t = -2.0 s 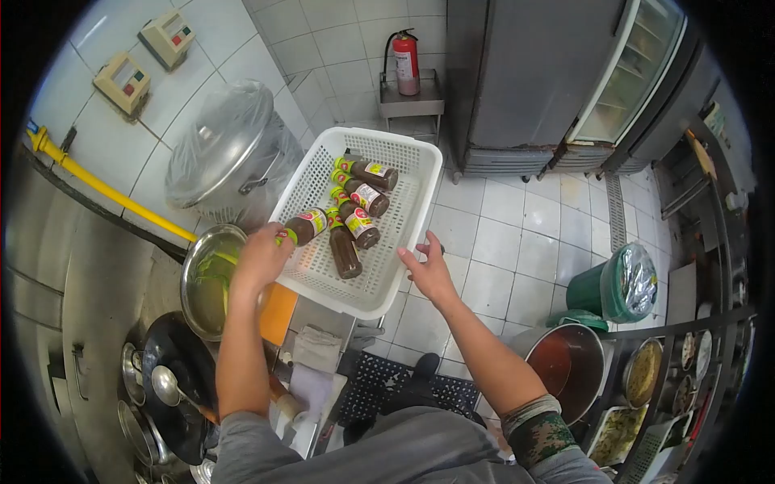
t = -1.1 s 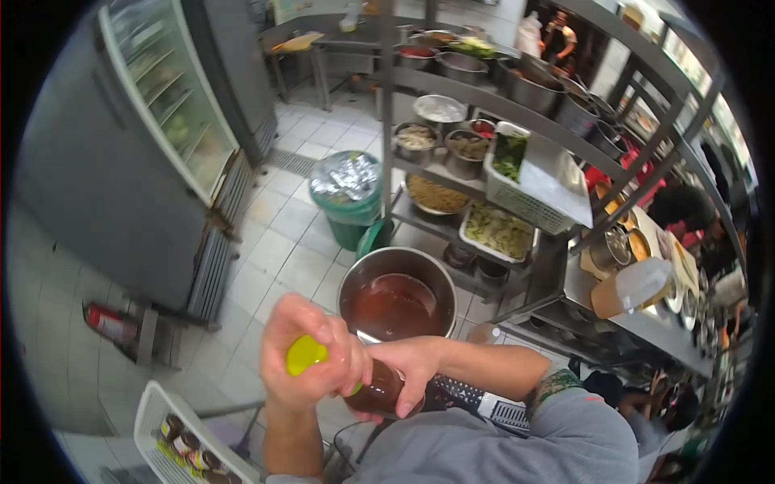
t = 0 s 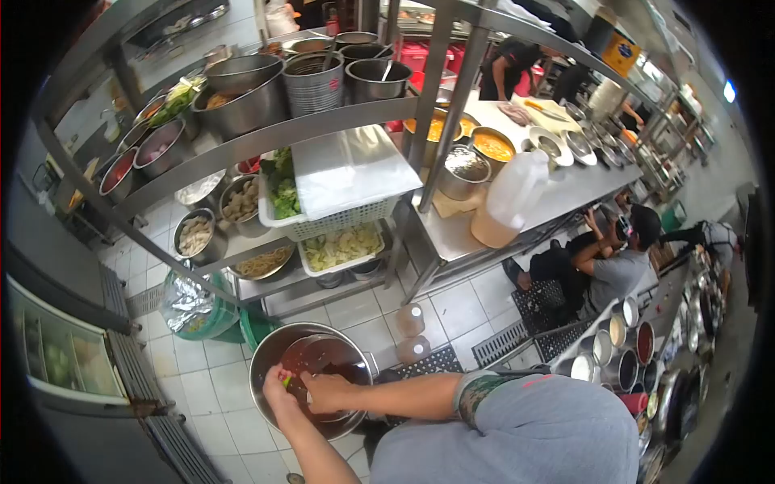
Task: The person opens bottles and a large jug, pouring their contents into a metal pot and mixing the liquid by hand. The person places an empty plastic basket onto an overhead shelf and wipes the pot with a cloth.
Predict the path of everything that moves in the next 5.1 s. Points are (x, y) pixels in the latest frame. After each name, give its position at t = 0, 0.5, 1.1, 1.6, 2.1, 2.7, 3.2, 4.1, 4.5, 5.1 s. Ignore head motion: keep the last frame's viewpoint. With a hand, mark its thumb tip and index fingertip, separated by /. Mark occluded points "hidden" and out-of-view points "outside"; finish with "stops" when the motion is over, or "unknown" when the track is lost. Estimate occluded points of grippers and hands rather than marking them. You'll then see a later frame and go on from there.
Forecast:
brown sauce bottle with yellow-green label: (299, 388) (326, 389) (330, 390) (319, 385) (314, 380) (325, 386) (326, 387) (328, 372) (335, 387) (318, 404)
yellow-green bottle cap: (285, 379) (254, 394) (212, 354) (168, 299) (111, 341) hidden hidden hidden hidden hidden
left hand: (277, 362)/(277, 369) (241, 377)/(246, 381) (198, 357)/(209, 351) (157, 344)/(178, 320) (128, 400)/(150, 349) (254, 409)/(264, 406) (295, 408)/(297, 405) (297, 455)/(290, 456) (320, 401)/(327, 404) (329, 395)/(303, 392)
right hand: (314, 405)/(308, 377) (327, 406)/(331, 381) (327, 398)/(331, 391) (318, 397)/(326, 377) (312, 391)/(320, 371) (324, 389)/(330, 375) (322, 390)/(329, 384) (330, 387)/(336, 382) (333, 398)/(337, 380) (523, 191)/(532, 186)

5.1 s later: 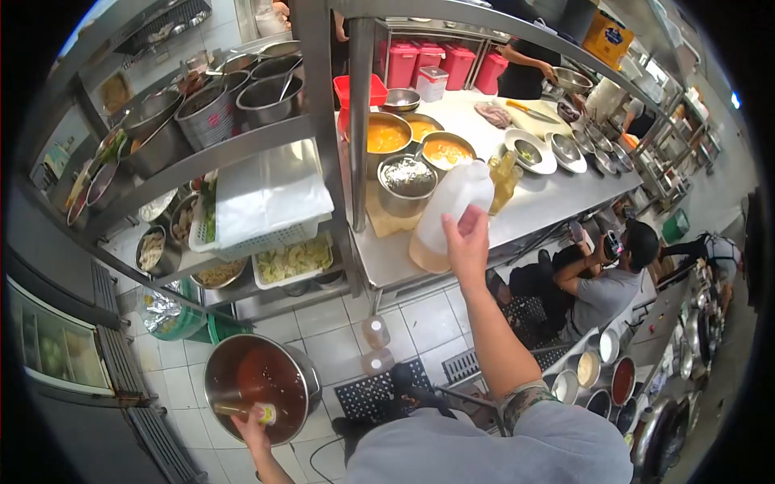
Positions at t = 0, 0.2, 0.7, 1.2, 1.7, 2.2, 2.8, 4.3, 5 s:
brown sauce bottle with yellow-green label: (247, 413) (244, 409) (245, 400) (247, 401) (252, 398) (253, 395) (249, 396) (245, 401) (252, 401)
large translucent plastic jug: (451, 218) (453, 218) (350, 351) (293, 390) (287, 392) (279, 391) (271, 393) (273, 388) (263, 395)
left hand: (255, 406)/(236, 400) (256, 406)/(233, 399) (257, 405)/(235, 393) (251, 407)/(235, 394) (252, 406)/(237, 393) (253, 405)/(239, 392) (256, 402)/(239, 393) (233, 397)/(248, 392) (257, 410)/(244, 395)
right hand: (450, 215)/(467, 208) (448, 207)/(448, 208) (332, 347)/(343, 334) (261, 405)/(275, 394) (259, 403)/(274, 394) (254, 401)/(271, 393) (253, 401)/(270, 392) (261, 391)/(280, 382) (256, 401)/(274, 392)

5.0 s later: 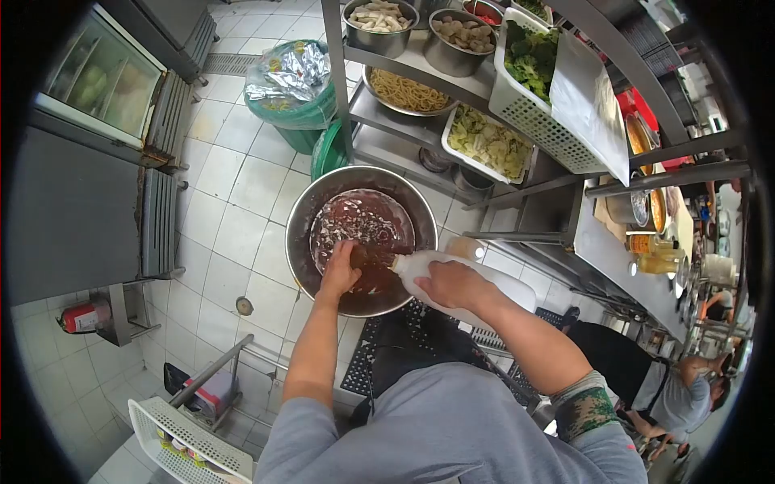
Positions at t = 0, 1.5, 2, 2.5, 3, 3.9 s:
brown sauce bottle with yellow-green label: (360, 257) (331, 254) (329, 250) (317, 260) (340, 263) (525, 286)
large translucent plastic jug: (466, 290) (501, 280) (625, 298) (640, 253) (640, 248) (629, 238)
left hand: (357, 269)/(355, 243) (337, 241)/(333, 240) (326, 233)/(334, 237) (313, 238)/(325, 247) (336, 245)/(344, 250) (526, 325)/(522, 276)
right hand: (419, 279)/(436, 278) (529, 269)/(523, 275) (670, 308)/(656, 311) (672, 253)/(663, 254) (654, 266)/(653, 266) (509, 335)/(534, 278)

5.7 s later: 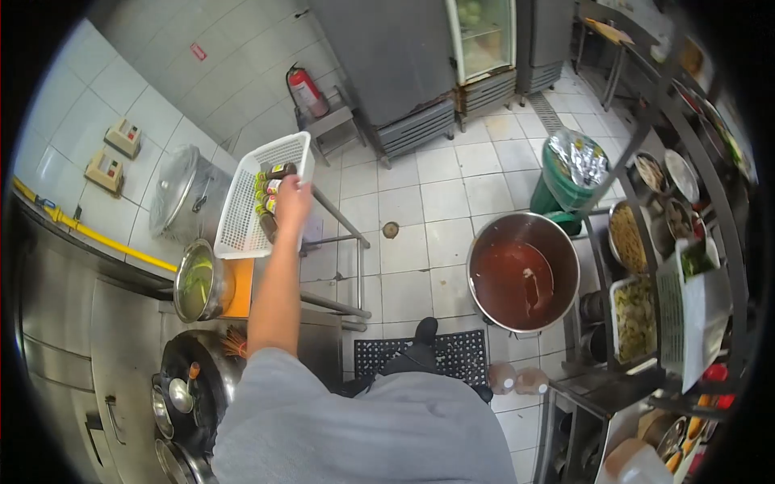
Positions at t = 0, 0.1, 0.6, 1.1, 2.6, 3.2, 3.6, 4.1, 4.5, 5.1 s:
brown sauce bottle with yellow-green label: (268, 225) (268, 225) (256, 224) (223, 178) (593, 271) (555, 283) (532, 260) (532, 270) (528, 275) (522, 289)
yellow-green bottle cap: (259, 208) (258, 208) (253, 209) (222, 169) (577, 238) (542, 222) (569, 167) (602, 147) stops
left hand: (290, 188)/(283, 185) (270, 200)/(264, 201) (272, 225)/(270, 226) (249, 203)/(238, 188) (596, 229)/(591, 226) (562, 217)/(556, 220) (572, 151)/(572, 160) (524, 154)/(517, 160) (459, 162)/(452, 166) (487, 218)/(483, 221)
right hand: (557, 478)/(569, 473) (547, 467)/(558, 461) (370, 231)/(376, 223) (259, 215)/(267, 179) (563, 279)/(573, 274) (526, 277)/(542, 286) (515, 261)/(518, 276) (515, 271)/(528, 285) (516, 275)/(527, 287) (518, 292)/(527, 298)

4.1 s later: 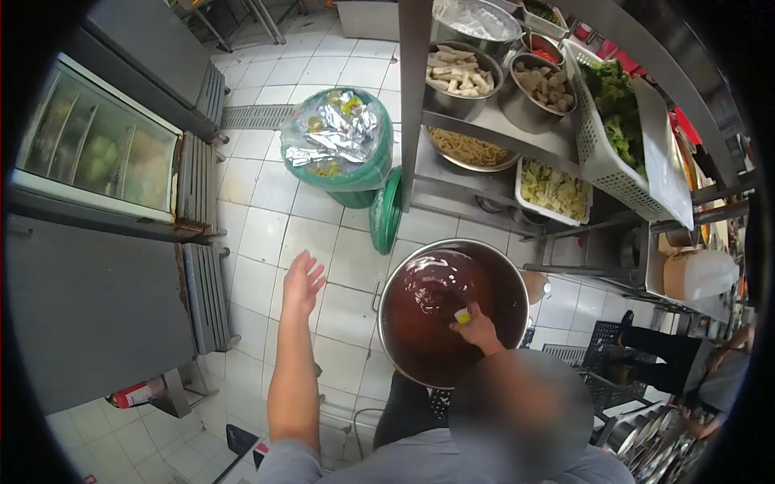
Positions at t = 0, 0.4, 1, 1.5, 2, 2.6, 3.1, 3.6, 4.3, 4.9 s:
large translucent plastic jug: (700, 275) (700, 275) (700, 275) (700, 275) (700, 275) (703, 277) (706, 283) (650, 353) (567, 363) (573, 366)
brown sauce bottle with yellow-green label: (459, 311) (456, 307) (463, 317) (472, 323) (470, 349) (456, 345) (476, 350) (462, 330) (467, 333) (471, 333)
left hand: (305, 253)/(304, 253) (283, 345)/(281, 343) (391, 375)/(384, 366) (459, 362)/(457, 357) (475, 345)/(485, 344) (460, 333)/(465, 331) (475, 338)/(479, 335) (480, 348)/(459, 328) (463, 346)/(461, 328) (466, 345)/(464, 326)
right hand: (451, 332)/(468, 313) (450, 323)/(464, 306) (467, 326)/(474, 309) (474, 346)/(478, 330) (472, 375)/(474, 357) (712, 287)/(714, 286) (721, 285)/(715, 285) (671, 352)/(667, 345) (547, 375)/(556, 366) (547, 376)/(556, 366)

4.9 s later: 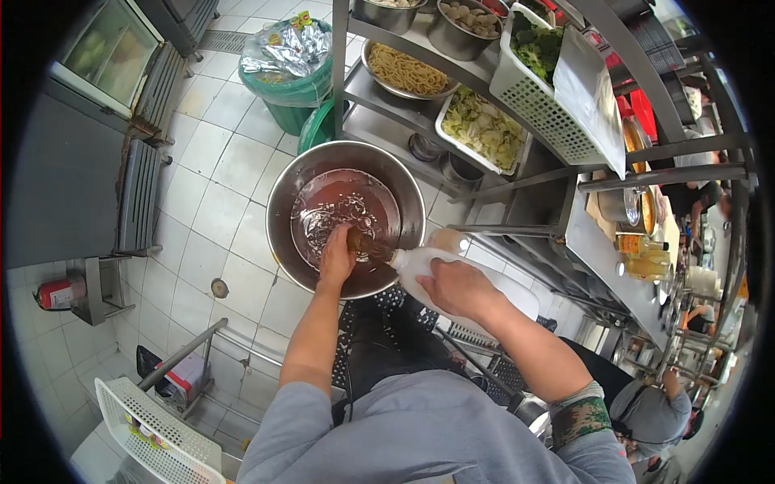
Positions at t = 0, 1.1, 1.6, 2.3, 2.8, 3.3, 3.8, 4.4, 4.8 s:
large translucent plastic jug: (463, 288) (456, 294) (469, 289) (466, 283) (465, 285) (456, 282) (449, 287) (459, 269) (603, 287)
brown sauce bottle with yellow-green label: (361, 243) (331, 228) (334, 228) (340, 227) (361, 236) (333, 219) (340, 210) (349, 202) (333, 218)
left hand: (351, 250)/(350, 225) (331, 222)/(337, 222) (324, 216)/(346, 215) (346, 239)/(342, 224) (352, 241)/(354, 217) (348, 220)/(335, 213) (353, 211)/(348, 206) (361, 219)/(344, 195) (336, 211)/(335, 212)
right hand: (423, 277)/(439, 277) (444, 277)/(457, 277) (457, 271)/(470, 272) (445, 266)/(459, 267) (422, 271)/(438, 271) (415, 272)/(430, 272) (405, 277)/(419, 278) (461, 264)/(467, 259) (644, 296)/(628, 304)

